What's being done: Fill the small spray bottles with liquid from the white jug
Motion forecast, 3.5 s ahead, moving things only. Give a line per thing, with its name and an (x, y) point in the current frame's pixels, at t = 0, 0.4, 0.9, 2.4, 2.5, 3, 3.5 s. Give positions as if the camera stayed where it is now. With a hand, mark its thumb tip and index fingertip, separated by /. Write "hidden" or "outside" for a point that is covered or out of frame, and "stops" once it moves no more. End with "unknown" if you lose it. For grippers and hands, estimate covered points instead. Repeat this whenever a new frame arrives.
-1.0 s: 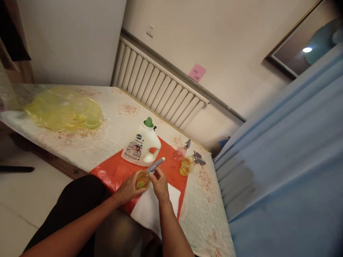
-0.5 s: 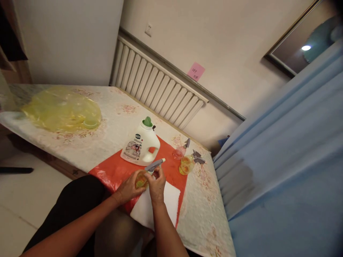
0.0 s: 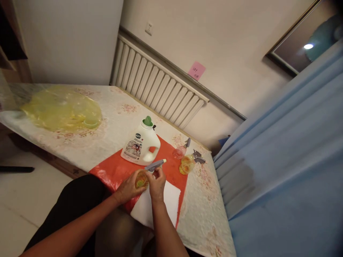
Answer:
right hand: (148, 172)/(150, 170) (149, 172)/(149, 168) (147, 171)/(151, 169) (148, 173)/(149, 169) (148, 173)/(148, 170) (156, 177)/(158, 169) (173, 193)/(169, 191)

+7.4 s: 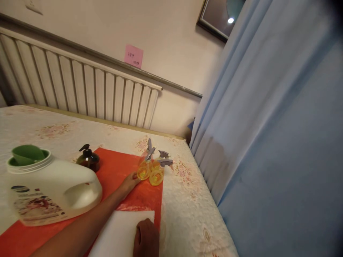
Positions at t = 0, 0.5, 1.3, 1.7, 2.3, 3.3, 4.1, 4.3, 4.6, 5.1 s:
left hand: (145, 178)/(144, 174) (131, 193)/(133, 187) (113, 251)/(120, 237) (111, 252)/(120, 239) outside outside (80, 253)/(88, 251) (97, 228)/(103, 226) (103, 220)/(106, 217) (98, 227)/(104, 222)
right hand: (143, 231)/(137, 235) (143, 230)/(137, 236) (142, 231)/(136, 236) (142, 231)/(136, 235) (142, 232)/(136, 235) (141, 232)/(136, 235) (141, 230)/(136, 236) (140, 230)/(136, 235) (139, 230)/(136, 232) (134, 216)/(135, 221)

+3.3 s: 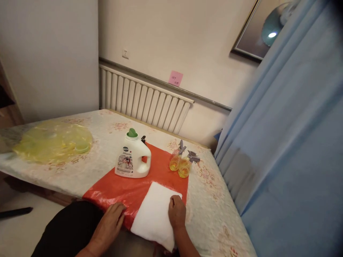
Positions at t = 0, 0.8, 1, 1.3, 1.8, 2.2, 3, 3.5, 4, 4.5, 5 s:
dark green-brown bottle: (144, 143) (144, 143) (144, 143) hidden hidden hidden (137, 144) (152, 147) (160, 170) (153, 177) (153, 177)
black pump head with tube: (144, 138) (144, 138) (144, 138) (144, 138) (144, 138) (144, 138) (153, 140) (160, 142) (176, 165) (172, 171) (173, 172)
left hand: (124, 213)/(128, 209) (144, 191)/(147, 194) (151, 184)/(153, 185) (152, 182)/(153, 182) (152, 183)/(153, 183) (150, 183)/(152, 181) (149, 182)/(151, 179) (150, 182)/(152, 180) (149, 174)/(154, 172) (146, 172)/(154, 170) (144, 173)/(154, 169)
right hand: (174, 199)/(170, 200) (174, 198)/(170, 201) (173, 198)/(170, 201) (172, 198)/(170, 200) (170, 187)/(171, 191) (148, 148)/(149, 146) (139, 139)/(141, 143) (153, 143)/(155, 143) (167, 165)/(170, 165) (164, 171)/(167, 171) (165, 170)/(170, 170)

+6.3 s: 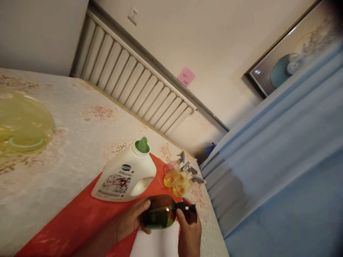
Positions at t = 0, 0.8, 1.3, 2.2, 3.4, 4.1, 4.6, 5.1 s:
dark green-brown bottle: (160, 212) (159, 213) (159, 213) (159, 214) (156, 209) (145, 207) (145, 207) (150, 210)
black pump head with tube: (188, 208) (187, 209) (187, 209) (188, 207) (221, 207) (182, 212) (170, 212) hidden
left hand: (151, 200)/(162, 198) (151, 199)/(163, 199) (151, 199)/(162, 199) (150, 199)/(162, 201) (149, 193)/(161, 193) (138, 195)/(150, 195) (136, 195)/(147, 195) (141, 201)/(150, 197)
right hand: (179, 208)/(185, 198) (179, 208)/(186, 198) (179, 210)/(186, 200) (179, 210)/(184, 199) (215, 207)/(221, 203) (179, 216)/(179, 211) (167, 213)/(167, 208) (163, 217)/(164, 202)

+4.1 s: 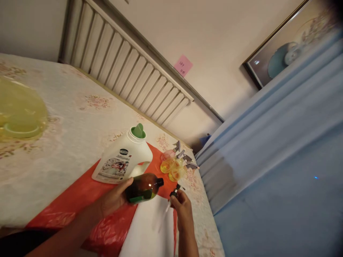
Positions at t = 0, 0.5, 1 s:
black pump head with tube: (176, 192) (165, 193) hidden
right hand: (172, 195)/(173, 191) (162, 194)/(163, 190) (158, 194)/(160, 183)

